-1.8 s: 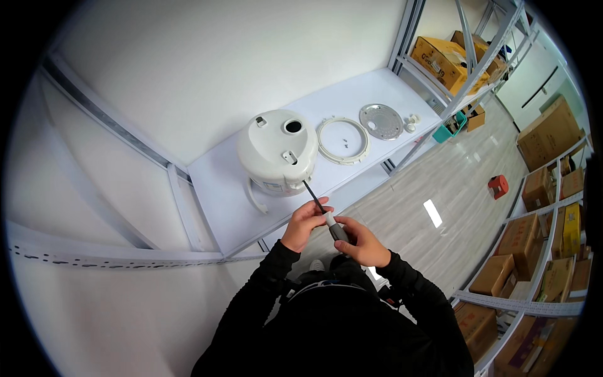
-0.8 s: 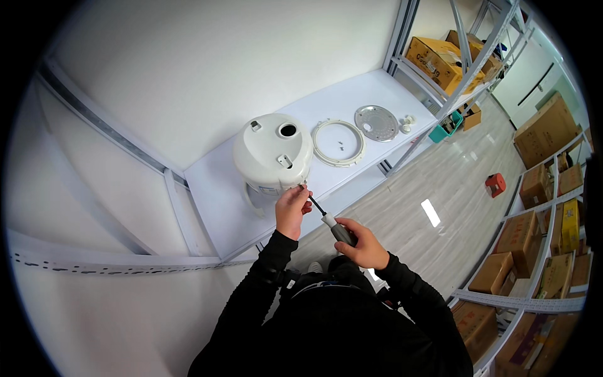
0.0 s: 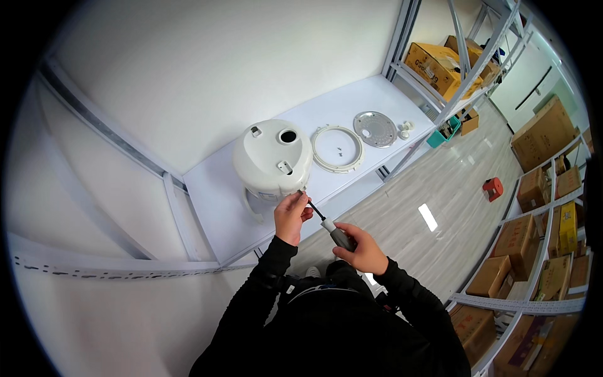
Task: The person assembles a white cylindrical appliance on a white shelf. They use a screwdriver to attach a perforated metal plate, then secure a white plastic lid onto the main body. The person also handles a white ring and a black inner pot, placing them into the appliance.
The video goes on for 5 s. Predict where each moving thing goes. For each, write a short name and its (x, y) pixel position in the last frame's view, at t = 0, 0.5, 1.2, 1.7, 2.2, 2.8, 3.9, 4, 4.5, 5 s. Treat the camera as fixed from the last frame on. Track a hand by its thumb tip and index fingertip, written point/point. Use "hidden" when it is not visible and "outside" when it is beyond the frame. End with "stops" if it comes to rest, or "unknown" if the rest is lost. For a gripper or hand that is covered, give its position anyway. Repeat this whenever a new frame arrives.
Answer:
left hand: (304, 195)/(305, 193) (331, 221)/(333, 219) (327, 223)/(330, 212) (325, 217)/(329, 210) (293, 191)/(304, 192) stops
right hand: (336, 249)/(334, 224) (338, 244)/(340, 219) (340, 241)/(333, 227) (338, 243)/(336, 226) (345, 240)/(340, 221) (346, 238)/(339, 221) (343, 242)/(343, 221) (343, 243)/(344, 222) (342, 240)/(337, 226) (339, 238)/(340, 223)

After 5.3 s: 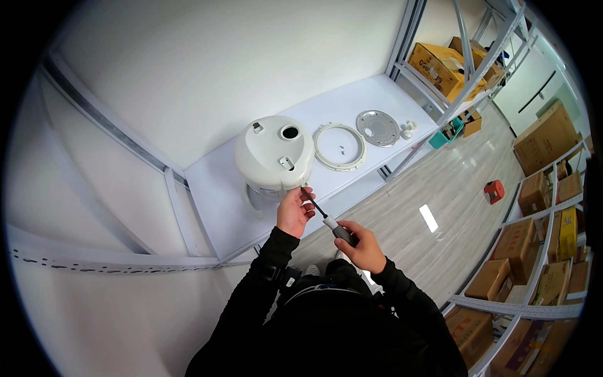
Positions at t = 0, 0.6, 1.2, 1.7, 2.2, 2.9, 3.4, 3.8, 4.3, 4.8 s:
gray-handled screwdriver: (331, 222) (336, 225) (299, 225) (317, 193) (343, 173) (328, 173) (318, 168) (316, 167) (318, 168) (306, 207)
small white plastic hinge cover: (293, 188) (293, 188) (293, 188) (293, 188) (293, 188) (302, 187) (302, 188) (303, 190) (302, 190) (286, 212)
small screw: hidden (301, 197) hidden hidden hidden hidden (255, 217) stops
left hand: (297, 187)/(308, 190) (295, 197)/(303, 191) (248, 217)/(249, 215) (252, 221)/(251, 220) (258, 216)/(253, 211) (295, 195)/(283, 195) (290, 195)/(282, 195) (290, 194)/(282, 196) (291, 196)/(283, 196) (274, 221)/(267, 217)
right hand: (336, 241)/(338, 225) (346, 243)/(344, 225) (313, 240)/(308, 223) (306, 214)/(313, 201) (326, 190)/(324, 179) (318, 187)/(313, 178) (308, 181)/(308, 177) (307, 181)/(308, 178) (308, 183)/(310, 181) (303, 212)/(298, 203)

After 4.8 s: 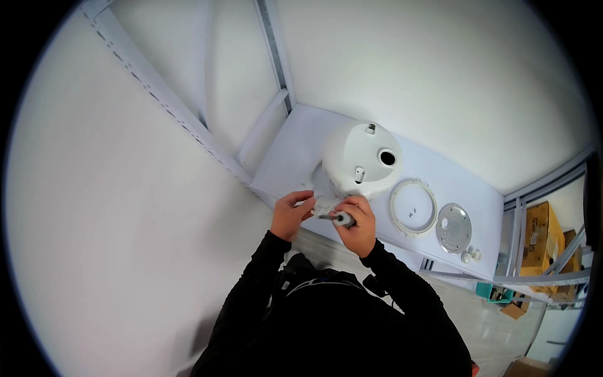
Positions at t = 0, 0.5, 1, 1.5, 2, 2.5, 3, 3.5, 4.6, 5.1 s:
gray-handled screwdriver: (340, 218) (308, 212) (323, 182) (385, 178) (407, 169) (412, 170) (416, 183) (418, 201) (397, 262) (354, 286)
white plastic lid: (363, 156) (363, 156) (363, 156) (363, 156) (362, 161) (365, 152) (360, 156) (356, 176) (335, 237) (314, 234)
small white plastic hinge cover: (323, 205) (287, 190) (293, 174) stops
left hand: (312, 201)/(311, 194) (279, 193)/(274, 185) (285, 176)/(282, 169) (312, 162)/(308, 151) (332, 154)/(324, 143) (332, 154)/(317, 131) (325, 170)/(311, 144) (335, 191)/(310, 156) (313, 206)/(309, 190) (267, 230)/(278, 209)
right hand: (335, 219)/(338, 209) (310, 221)/(306, 207) (309, 191)/(315, 186) (368, 183)/(381, 169) (395, 175)/(402, 165) (396, 177)/(409, 155) (395, 191)/(406, 162) (396, 211)/(399, 187) (384, 259)/(383, 254) (351, 277)/(354, 273)

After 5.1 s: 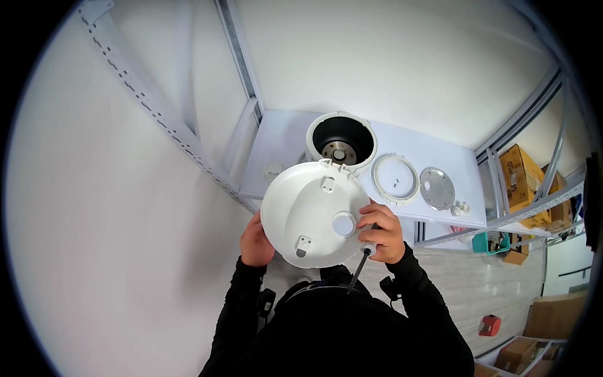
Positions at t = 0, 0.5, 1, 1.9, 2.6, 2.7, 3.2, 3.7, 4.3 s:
gray-handled screwdriver: (367, 252) (395, 252) (437, 215) (418, 186) (438, 173) (434, 166) (412, 150) (360, 144) (361, 144)
white plastic lid: (316, 214) (346, 218) (404, 201) (388, 177) (401, 174) stops
left hand: (270, 224)/(275, 203) (313, 243)/(312, 208) (381, 219)/(374, 201) (372, 191)/(363, 182) (377, 185)/(371, 178) (370, 183)/(367, 177) (319, 165)/(315, 158) (318, 148)/(317, 139) (318, 152)/(320, 148)
right hand: (362, 244)/(364, 238) (383, 246)/(379, 236) (432, 224)/(431, 207) (412, 196)/(411, 184) (436, 193)/(442, 169) (436, 189)/(441, 169) (423, 152)/(428, 140) (358, 146)/(366, 137) (358, 142)/(369, 136)

